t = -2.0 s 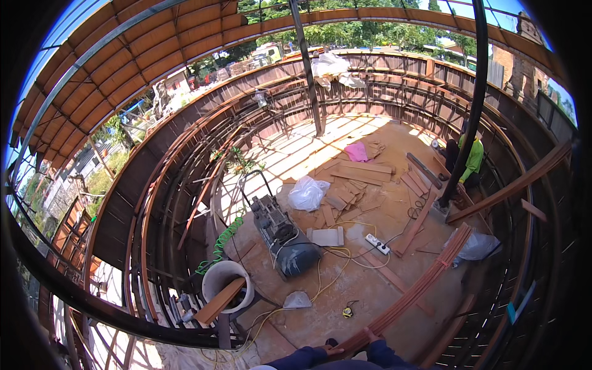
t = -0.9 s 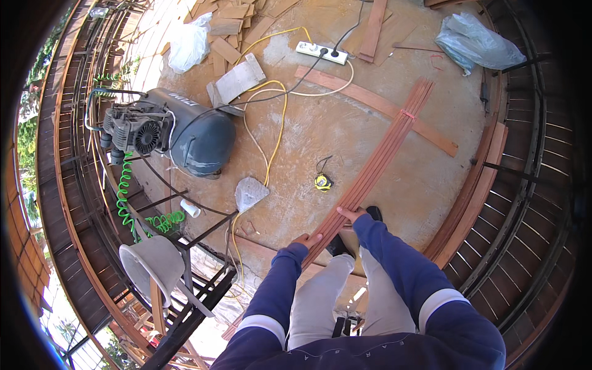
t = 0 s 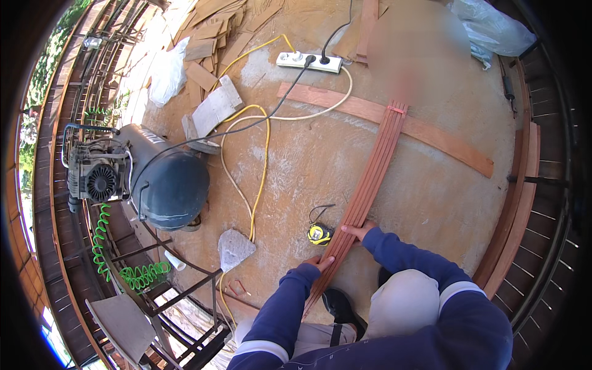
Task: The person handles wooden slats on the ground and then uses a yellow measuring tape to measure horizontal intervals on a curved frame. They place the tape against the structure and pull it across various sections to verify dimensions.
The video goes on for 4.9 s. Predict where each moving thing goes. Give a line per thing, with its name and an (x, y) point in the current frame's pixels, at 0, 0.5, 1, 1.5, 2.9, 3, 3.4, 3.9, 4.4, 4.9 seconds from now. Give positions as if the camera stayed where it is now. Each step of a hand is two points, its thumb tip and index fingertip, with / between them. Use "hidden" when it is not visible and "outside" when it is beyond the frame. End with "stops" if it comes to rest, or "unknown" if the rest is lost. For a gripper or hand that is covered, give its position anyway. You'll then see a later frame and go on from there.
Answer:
tied bundle of reddish wooden slats: (351, 222) (353, 207) (354, 202) (360, 197) (354, 201) (356, 199) stops
yellow and black tape measure: (319, 234) (319, 227) (281, 213) (273, 215) stops
left hand: (333, 259)/(322, 260) (330, 231)/(313, 220) (290, 212)/(268, 207) (347, 242)/(336, 224) (344, 242)/(332, 225) stops
right hand: (343, 227)/(346, 223) (340, 231)/(352, 228) (338, 232)/(350, 227) (369, 144)/(398, 124) (364, 148)/(386, 123) stops

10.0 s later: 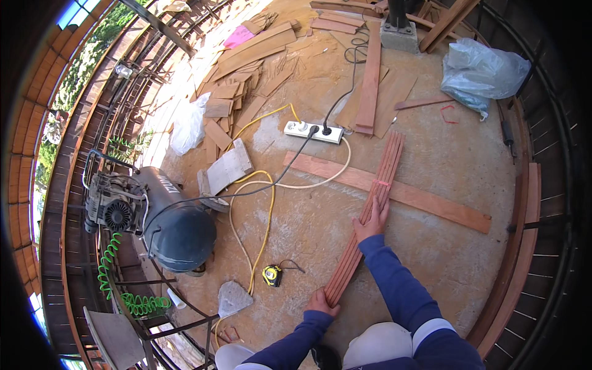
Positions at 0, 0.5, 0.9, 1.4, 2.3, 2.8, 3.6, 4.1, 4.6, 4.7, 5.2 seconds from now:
tied bundle of reddish wooden slats: (349, 261) (349, 260) (349, 259) (349, 261) (348, 271) (371, 248) (364, 261) stops
left hand: (337, 305)/(323, 290) (337, 305)/(323, 289) (337, 306)/(323, 289) (337, 305)/(323, 289) (336, 300)/(322, 286) (356, 253)/(337, 232) (379, 254)/(379, 243) (378, 263)/(380, 255) (378, 274)/(378, 266) (381, 277)/(380, 270) (381, 282)/(381, 273)

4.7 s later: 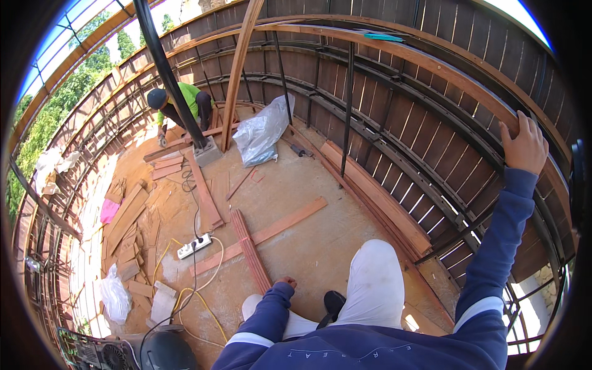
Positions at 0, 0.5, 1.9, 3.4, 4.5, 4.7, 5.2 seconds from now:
tied bundle of reddish wooden slats: (260, 276) (260, 276) (260, 276) (252, 277) (288, 257) stops
wide reddish-brown wooden plank: (380, 196) (380, 196) (380, 196) (379, 206) (385, 237) (404, 210) (475, 230)
left hand: (295, 283)/(292, 282) (295, 284)/(292, 282) (268, 285)/(263, 286) (246, 290)/(245, 297) (381, 191)/(379, 190) (431, 182)/(431, 173) (483, 234)/(485, 219)

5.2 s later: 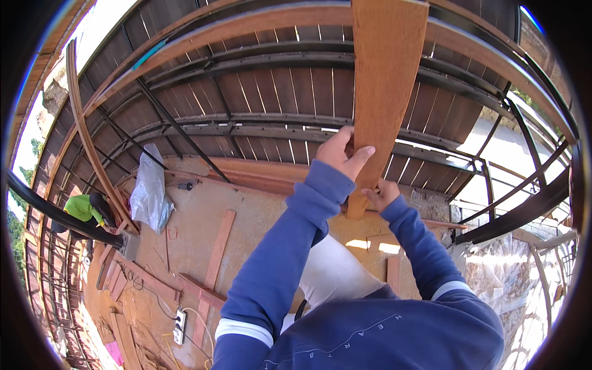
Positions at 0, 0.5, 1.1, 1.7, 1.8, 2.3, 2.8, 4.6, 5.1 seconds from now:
wide reddish-brown wooden plank: (375, 139) (383, 112) (389, 111) (395, 100) (397, 98) (394, 98) (396, 101) (364, 156) (151, 252)
left hand: (371, 149)/(364, 131) (382, 110)/(353, 87) (391, 114)/(369, 101) (397, 113)/(372, 101) (397, 115)/(372, 104) (391, 115)/(375, 105) (388, 115)/(375, 104) (370, 194)/(340, 162) (153, 260)/(127, 256)
right hand: (365, 191)/(366, 180) (368, 181)/(369, 173) (415, 142)/(420, 132) (432, 15)/outside (435, 15)/outside (441, 14)/outside (441, 14)/outside unknown

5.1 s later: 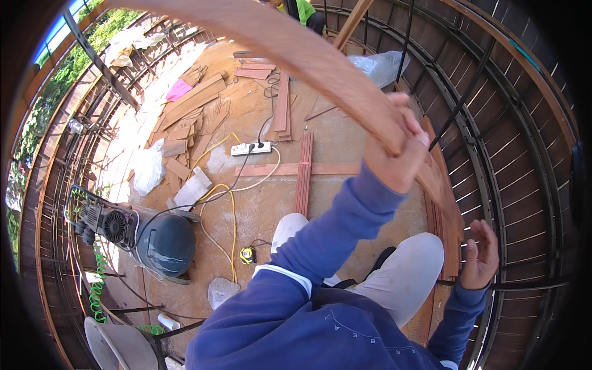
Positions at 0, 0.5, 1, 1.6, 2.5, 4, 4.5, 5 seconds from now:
yellow and black tape measure: (248, 255) (248, 255) (248, 255) (248, 249) (341, 201) hidden hidden hidden
wide reddish-brown wooden plank: (384, 120) (204, 132) (269, 222) (287, 205) (287, 205) hidden hidden hidden
left hand: (419, 144)/(401, 102) (213, 127)/(204, 119) (276, 229)/(260, 229) (263, 250)/(247, 244) (314, 211)/(328, 209) (427, 74)/(437, 82) unknown
right hand: (474, 244)/(483, 224) (399, 303)/(404, 300) (370, 336)/(371, 339) (396, 298)/(398, 298) (377, 232)/(372, 186) unknown

